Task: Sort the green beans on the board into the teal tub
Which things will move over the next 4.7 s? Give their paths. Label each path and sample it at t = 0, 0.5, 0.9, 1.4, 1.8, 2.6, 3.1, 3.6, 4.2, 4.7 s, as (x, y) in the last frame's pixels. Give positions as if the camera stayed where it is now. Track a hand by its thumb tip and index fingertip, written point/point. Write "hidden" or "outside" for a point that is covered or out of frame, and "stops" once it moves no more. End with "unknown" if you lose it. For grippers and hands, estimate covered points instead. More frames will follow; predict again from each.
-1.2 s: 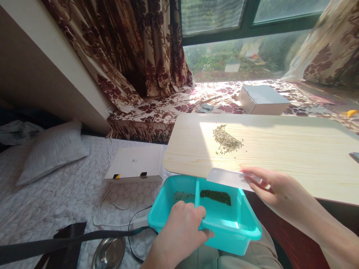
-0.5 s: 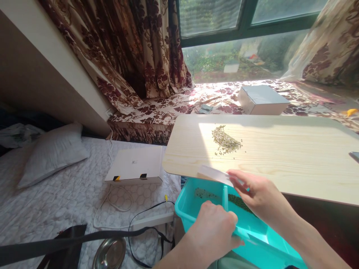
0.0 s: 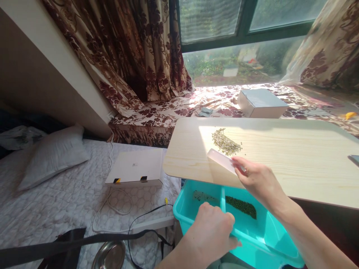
teal divided plastic tub: (236, 221) (213, 216) (215, 214) (211, 213) (211, 213) (207, 211) (185, 205) stops
flat white plastic scraper: (223, 161) (227, 170) (248, 156) (228, 156) (218, 158) (210, 155) (195, 156) (185, 152) (181, 153) (179, 156)
small batch of green beans: hidden hidden (224, 152) (222, 156) (216, 160) (209, 164) (198, 164) (192, 164) (187, 166) (186, 167)
left hand: (241, 245)/(225, 232) (219, 240)/(206, 229) (220, 241)/(207, 228) (217, 237)/(204, 226) (218, 237)/(205, 226) (209, 233)/(197, 224) (188, 223)/(179, 216) (188, 223)/(179, 216) (187, 220)/(178, 215) (187, 219)/(178, 217)
right hand: (235, 164)/(228, 161) (243, 174)/(233, 169) (264, 160)/(255, 155) (243, 161)/(235, 157) (232, 164)/(224, 159) (222, 157)/(217, 154) (206, 156)/(201, 154) (196, 151)/(192, 150) (192, 151)/(188, 149) (190, 154)/(186, 153)

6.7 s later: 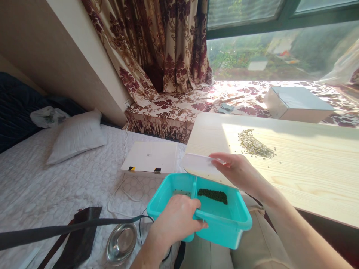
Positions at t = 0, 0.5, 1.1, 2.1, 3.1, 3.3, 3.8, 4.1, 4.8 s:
teal divided plastic tub: (202, 208) (202, 209) (210, 212) (232, 223) (231, 223) (228, 221) (223, 218) (221, 218) (225, 221)
flat white plastic scraper: (200, 164) (204, 162) (241, 163) (293, 191) (267, 189) (269, 186) (261, 183) (263, 182) (267, 178)
small batch of green beans: hidden hidden (238, 172) (257, 172) (257, 172) (257, 172) (257, 172) (257, 172) (251, 172)
left hand: (205, 224)/(195, 218) (205, 224)/(195, 219) (212, 229)/(201, 221) (234, 243)/(220, 231) (232, 242)/(220, 229) (231, 240)/(218, 229) (227, 237)/(215, 225) (225, 239)/(212, 227) (228, 242)/(215, 231)
right hand: (215, 159)/(207, 158) (218, 159)/(210, 157) (256, 168)/(246, 162) (323, 205)/(308, 194) (294, 197)/(280, 185) (295, 195)/(282, 184) (286, 190)/(272, 181) unknown

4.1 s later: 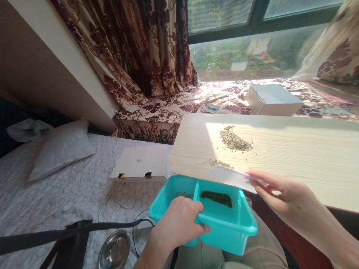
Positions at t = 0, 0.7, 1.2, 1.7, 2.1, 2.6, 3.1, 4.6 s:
teal divided plastic tub: (205, 211) (209, 214) (209, 215) (210, 215) (210, 215) (209, 215) (208, 215) (198, 209)
flat white plastic scraper: (239, 173) (242, 169) (247, 173) (247, 175) (247, 177) (246, 177) (247, 175) (235, 171)
small batch of green beans: (219, 164) (216, 164) (216, 166) (216, 165) (217, 164) (216, 164) (216, 164) (213, 168)
left hand: (209, 231)/(197, 222) (211, 233)/(200, 224) (213, 234)/(201, 225) (214, 234)/(202, 224) (214, 234)/(202, 224) (213, 233)/(202, 224) (212, 232)/(200, 222) (201, 226)/(192, 219)

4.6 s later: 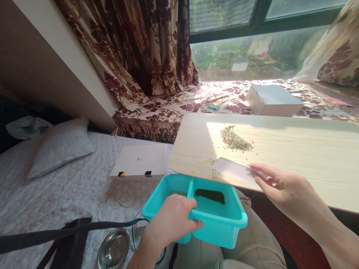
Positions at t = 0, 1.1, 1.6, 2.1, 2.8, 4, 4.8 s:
teal divided plastic tub: (198, 208) (199, 208) (177, 203) (180, 206) (210, 215) (207, 213) (202, 210)
flat white plastic scraper: (236, 171) (228, 175) (198, 160) (216, 163) (243, 167) (232, 167) (230, 168)
small batch of green beans: (214, 167) (215, 169) hidden hidden (215, 162) (213, 170) (211, 175)
left hand: (201, 225)/(192, 218) (201, 224)/(194, 216) (180, 218)/(175, 213) (184, 222)/(177, 217) (214, 236)/(202, 223) (211, 232)/(199, 221) (204, 229)/(196, 219)
right hand: (254, 174)/(245, 168) (244, 176)/(235, 172) (211, 157)/(203, 155) unknown

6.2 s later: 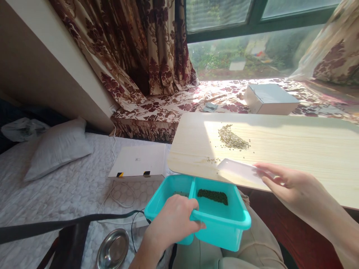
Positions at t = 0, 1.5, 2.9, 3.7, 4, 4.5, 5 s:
teal divided plastic tub: (200, 209) (209, 213) (239, 223) (231, 216) (230, 217) (222, 215) (218, 215)
flat white plastic scraper: (241, 173) (243, 176) (224, 181) (229, 168) (249, 165) (245, 173) (255, 179)
left hand: (203, 227)/(195, 217) (212, 231)/(202, 220) (242, 247)/(229, 233) (235, 245)/(223, 228) (234, 246)/(220, 230) (228, 240)/(213, 227) (225, 238)/(210, 226)
right hand: (260, 175)/(251, 170) (263, 176)/(252, 171) (241, 181)/(231, 179) (246, 173)/(237, 168) (265, 169)/(259, 164) (263, 176)/(255, 169) (276, 185)/(267, 178)

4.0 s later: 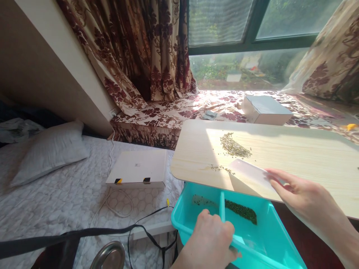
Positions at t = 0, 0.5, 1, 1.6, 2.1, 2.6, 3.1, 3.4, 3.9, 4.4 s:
teal divided plastic tub: (236, 227) (227, 225) (223, 225) (222, 224) (218, 222) stops
flat white plastic scraper: (252, 173) (249, 181) (259, 188) (257, 189) (251, 192) (248, 181) (250, 181) (248, 182) (246, 181) (243, 183)
left hand: (241, 258)/(225, 241) (235, 252)/(218, 238) (231, 251)/(216, 237) (229, 247)/(215, 235) (225, 245)/(213, 232) (224, 247)/(210, 235) stops
right hand: (269, 178)/(262, 173) (267, 185)/(258, 178) (280, 194)/(270, 187) (278, 193)/(266, 187) (273, 197)/(261, 190) (265, 183)/(256, 177) (268, 185)/(259, 178) (266, 186)/(256, 178) (266, 185)/(256, 179) (261, 185)/(251, 180)

